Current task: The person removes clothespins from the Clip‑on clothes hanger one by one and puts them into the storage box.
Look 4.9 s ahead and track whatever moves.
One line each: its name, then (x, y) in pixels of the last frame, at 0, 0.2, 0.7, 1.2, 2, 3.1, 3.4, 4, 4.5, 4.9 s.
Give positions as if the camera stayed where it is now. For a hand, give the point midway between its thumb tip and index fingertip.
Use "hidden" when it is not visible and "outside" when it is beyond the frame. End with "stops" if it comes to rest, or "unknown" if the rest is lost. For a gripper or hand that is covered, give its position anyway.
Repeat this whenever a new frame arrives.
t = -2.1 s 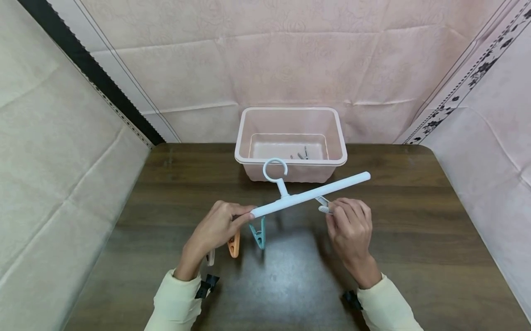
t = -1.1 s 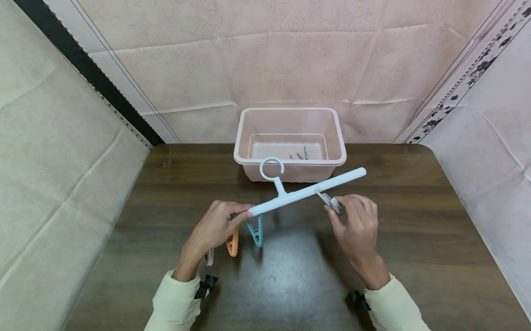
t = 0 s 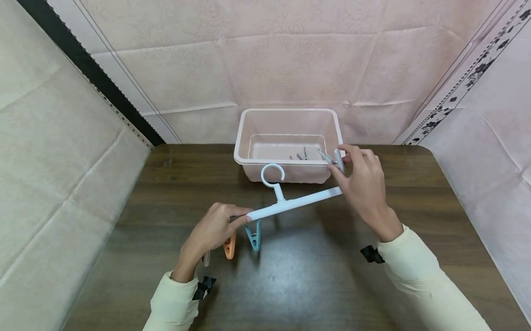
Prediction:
pale grey-white clothespin: (333, 159) (330, 153) (327, 145) (322, 147) hidden hidden hidden hidden hidden hidden
right hand: (332, 158) (329, 151) (324, 142) (318, 147) (320, 146) (312, 189) (309, 203) (316, 207) (315, 211) (316, 214)

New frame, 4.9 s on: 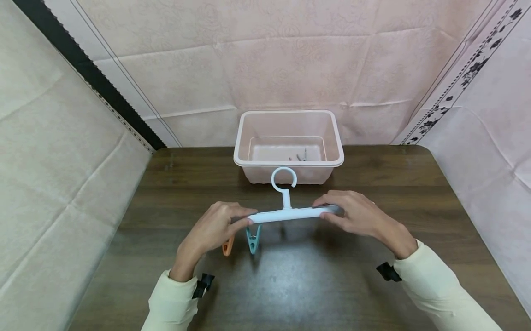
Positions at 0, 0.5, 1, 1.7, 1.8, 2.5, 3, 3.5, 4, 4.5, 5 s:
light blue clip hanger: (287, 214) (291, 215) (295, 214) (305, 209) (307, 208) (310, 206) (312, 204) (311, 201) (311, 204) stops
cream white clothespin: hidden hidden hidden (223, 224) (224, 222) (226, 218) (228, 215) (227, 210) (228, 216) (234, 220) (230, 217)
orange clothespin: (227, 246) (231, 243) (236, 240) (246, 225) (247, 223) (249, 221) (251, 217) (251, 214) (251, 218) stops
left hand: (254, 219) (256, 218) (250, 213) (225, 202) (222, 200) (210, 198) (220, 200) (225, 199) (230, 211) (234, 216) (233, 219)
right hand: (315, 213) (318, 213) (323, 214) (338, 213) (340, 212) (342, 211) (345, 209) (345, 207) (344, 208) (342, 209) (341, 211)

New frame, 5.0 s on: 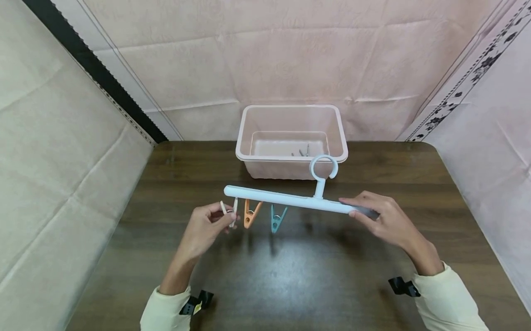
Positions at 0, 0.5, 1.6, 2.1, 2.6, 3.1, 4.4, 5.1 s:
cream white clothespin: (231, 213) (226, 208) (221, 201) (229, 205) (221, 204) (225, 183) (245, 150) (261, 144)
orange clothespin: (250, 215) (249, 214) (249, 204) (251, 205) (252, 206) (251, 211) (255, 219) (255, 222)
left hand: (234, 215) (230, 212) (219, 207) (225, 207) (217, 208) (221, 188) (240, 154) (256, 148)

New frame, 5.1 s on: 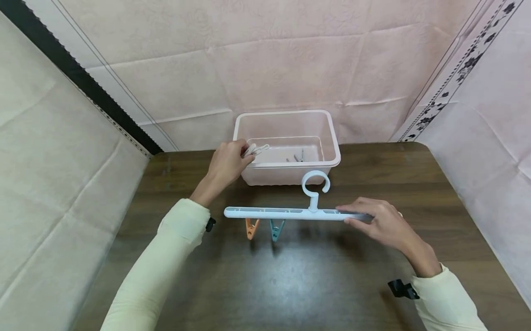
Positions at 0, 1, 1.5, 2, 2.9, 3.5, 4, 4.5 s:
light blue clip hanger: (307, 214) (310, 217) (310, 216) (311, 212) (310, 207) (308, 205) (306, 203) (304, 203)
orange clothespin: (251, 229) (254, 232) (254, 230) (255, 226) (253, 220) (252, 217) (247, 216) (246, 215)
left hand: (250, 155) (253, 156) (257, 156) (257, 160) (228, 184) (224, 205) (236, 214) (239, 214)

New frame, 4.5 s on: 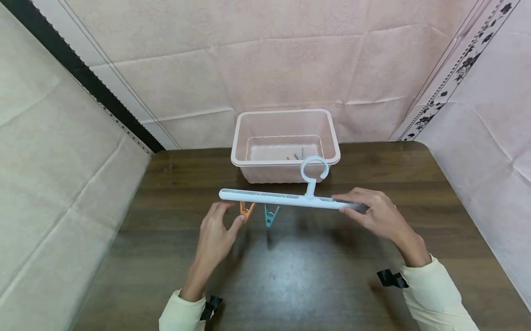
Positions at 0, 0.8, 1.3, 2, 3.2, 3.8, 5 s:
left hand: (239, 211) (253, 221) (253, 222) (255, 221) (248, 211) (243, 205) (238, 212)

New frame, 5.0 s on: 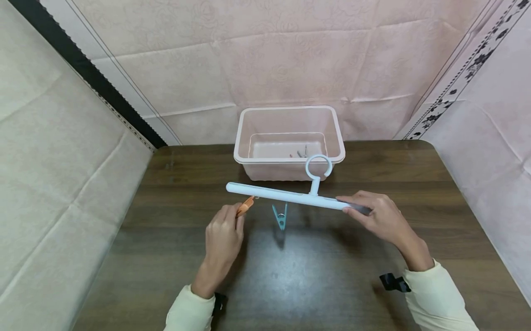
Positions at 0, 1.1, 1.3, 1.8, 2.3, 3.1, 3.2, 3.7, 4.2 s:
orange clothespin: (246, 205) (256, 200) (256, 197) (257, 187) (255, 178) (252, 165) (252, 165) (252, 161) (252, 155)
left hand: (240, 210) (251, 208) (251, 204) (252, 193) (250, 184) (246, 171) (246, 170) (246, 165) (246, 159)

